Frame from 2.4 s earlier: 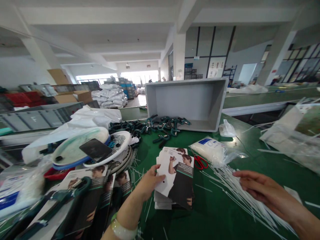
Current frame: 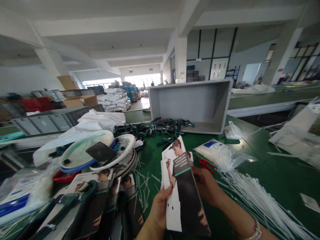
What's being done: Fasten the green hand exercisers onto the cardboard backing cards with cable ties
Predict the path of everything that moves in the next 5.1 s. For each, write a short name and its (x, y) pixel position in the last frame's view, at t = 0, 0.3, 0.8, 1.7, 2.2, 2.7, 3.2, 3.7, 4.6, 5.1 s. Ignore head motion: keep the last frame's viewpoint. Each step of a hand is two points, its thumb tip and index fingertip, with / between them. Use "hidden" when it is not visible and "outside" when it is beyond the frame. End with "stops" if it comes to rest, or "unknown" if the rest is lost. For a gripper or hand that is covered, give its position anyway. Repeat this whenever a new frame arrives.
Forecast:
printed cardboard backing card: (184, 188) (170, 187) (165, 188) (159, 188) (158, 188) (188, 186) (185, 179) (181, 177) (183, 179) (190, 184)
white cable tie: hidden (159, 179) (164, 181) (175, 182) (176, 190) (182, 181) (187, 174) (186, 175) (183, 177) (189, 176)
left hand: (173, 187)/(180, 186) (169, 189)/(171, 188) (166, 190)/(165, 185) (165, 185)/(164, 183) (166, 184)/(166, 183) (175, 187)/(176, 184) (179, 183)/(178, 173) (182, 183)/(177, 170) (181, 183)/(180, 174) (179, 189)/(180, 183)
right hand: (183, 176)/(179, 178) (183, 187)/(172, 184) (184, 186)/(171, 181) (182, 184)/(171, 179) (178, 185)/(171, 184) unknown

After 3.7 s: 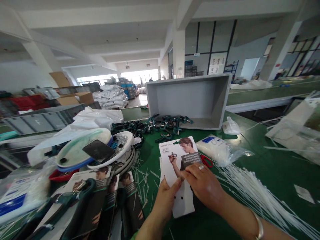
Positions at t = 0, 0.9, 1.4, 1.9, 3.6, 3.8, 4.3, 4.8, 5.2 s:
printed cardboard backing card: (180, 173) (181, 175) (188, 180) (179, 185) (191, 184) (184, 177) (186, 178) (180, 167) (179, 167)
white cable tie: (185, 171) (182, 173) (188, 172) (172, 175) hidden (186, 176) (184, 173) (180, 160) (178, 152)
left hand: (181, 179)/(176, 167) (180, 179)/(179, 170) (178, 185)/(179, 179) (169, 183)/(177, 182) (179, 187)/(180, 180) (181, 185)/(180, 175) (179, 183)/(178, 175) (175, 169)/(168, 158) (172, 172)/(165, 165)
right hand: (187, 175)/(182, 173) (192, 191)/(186, 189) (207, 171)/(204, 172) (180, 172)/(175, 173) unknown

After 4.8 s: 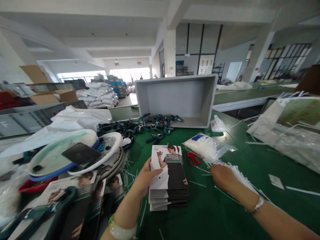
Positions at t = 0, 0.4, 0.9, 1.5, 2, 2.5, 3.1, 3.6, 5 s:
printed cardboard backing card: (169, 167) (168, 167) (162, 165) (167, 169) (164, 165) (170, 154) (169, 155) (165, 157) (161, 161)
white cable tie: (169, 159) (167, 152) (160, 150) (169, 148) (166, 148) (167, 143) (167, 143) (163, 144) (159, 156)
white cable tie: hidden (207, 168) (187, 166) (186, 170) (166, 184) (174, 159) (176, 165) (176, 168) (163, 173)
left hand: (164, 170)/(157, 158) (161, 172)/(154, 165) (157, 171)/(150, 166) (169, 182)/(165, 179) (160, 177)/(160, 176) (167, 161)/(169, 162) (169, 165)/(170, 169) (169, 170)/(168, 173) (147, 166)/(150, 168)
right hand: (216, 174)/(213, 176) (204, 158)/(206, 162) (171, 169)/(173, 171) (174, 174)/(176, 176) (178, 184)/(172, 175) (181, 170)/(178, 166) (179, 173)/(175, 167) (176, 175)/(173, 169) (166, 141)/(165, 142)

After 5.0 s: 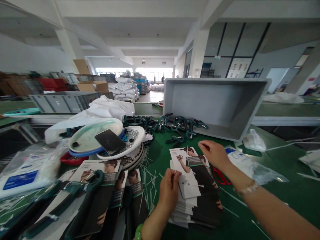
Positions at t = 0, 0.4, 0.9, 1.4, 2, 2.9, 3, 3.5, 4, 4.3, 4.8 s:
printed cardboard backing card: (193, 172) (198, 182) stops
white cable tie: (190, 165) (191, 161) (193, 157) (193, 157) (198, 161) (199, 169) (199, 169) (199, 168) (206, 170) (205, 169) (202, 172)
white cable tie: (186, 183) (194, 192) (194, 192) (194, 192) (194, 192) (194, 192) (194, 192) (194, 192) (194, 192) (194, 192) hidden
green hand exerciser: (176, 140) (174, 140) (206, 129) (193, 168) (197, 169) (198, 174) (198, 174) (198, 174) (199, 180) (199, 179) (203, 181)
left hand: (177, 173)/(178, 176) (186, 189)/(183, 172) (185, 188)/(186, 173) (181, 181)/(176, 165) (198, 157)/(200, 158) (197, 168)/(200, 168) (196, 167)/(200, 168) (196, 169)/(203, 170) (206, 173)/(207, 172) (205, 172)/(206, 172) (204, 170)/(206, 174)
right hand: (198, 149)/(195, 150) (171, 145)/(172, 144) (203, 130)/(205, 129) (205, 192)/(201, 185) (201, 173)/(198, 176) (200, 172)/(200, 177) (200, 172)/(200, 177) (198, 172)/(201, 177) (204, 174)/(204, 176) (201, 172)/(202, 175) (199, 172)/(195, 170)

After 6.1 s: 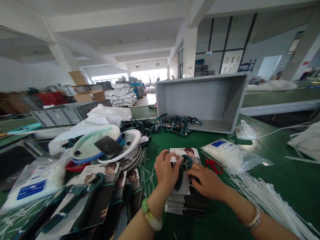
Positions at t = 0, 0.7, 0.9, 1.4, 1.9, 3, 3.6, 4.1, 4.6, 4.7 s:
white cable tie: hidden (177, 174) (177, 173) (177, 173) (177, 173) (178, 172) (171, 168) (173, 173) (182, 178) (182, 178)
green hand exerciser: (185, 167) (180, 164) (180, 164) (180, 164) (180, 164) (180, 164) (176, 163) (178, 163) (184, 165) (185, 165)
left hand: (178, 160)/(174, 156) (172, 177)/(176, 174) (171, 176)/(175, 174) (171, 177)/(176, 174) (171, 176)/(176, 174) (175, 178)/(175, 171) (165, 172)/(167, 167) (169, 172)/(169, 170) (177, 172)/(171, 174) (177, 172)/(173, 176)
right hand: (193, 178)/(188, 179) (180, 174)/(178, 170) (180, 174)/(179, 169) (180, 174)/(180, 170) (179, 174)/(178, 170) (184, 168)/(182, 169) (178, 170)/(176, 162) (182, 177)/(180, 181) (189, 181)/(187, 183) (190, 182)/(187, 185)

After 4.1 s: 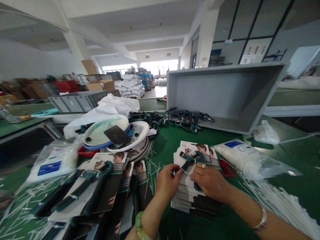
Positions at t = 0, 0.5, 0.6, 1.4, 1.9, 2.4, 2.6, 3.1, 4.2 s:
printed cardboard backing card: (192, 167) (192, 167) (192, 167) (192, 167) (192, 167) (192, 167) (192, 167) (192, 167) (202, 179)
white cable tie: (184, 171) (194, 178) (195, 178) (197, 174) (199, 171) (198, 168) (198, 167) (196, 166) (192, 169)
green hand exerciser: (190, 162) (197, 165) (198, 165) (201, 167) (202, 166) (202, 166) (202, 166) (202, 166) (202, 170)
red scissors: (226, 167) (226, 167) (226, 167) (230, 166) (221, 180) (220, 175) (219, 170) (221, 183) (217, 175)
left hand: (180, 170)/(179, 168) (189, 172)/(182, 173) (189, 172)/(183, 175) (198, 175)/(196, 172) (194, 168)/(196, 174) (197, 168)/(198, 173) (197, 168)/(198, 172) (190, 163)/(192, 167) (188, 172)/(185, 175)
right hand: (195, 178)/(191, 181) (203, 183)/(199, 185) (204, 185)/(200, 187) (231, 169)/(231, 165) (239, 189)/(219, 171) (231, 177)/(217, 168) (228, 173)/(215, 167) (224, 181)/(214, 175) (218, 192)/(208, 180)

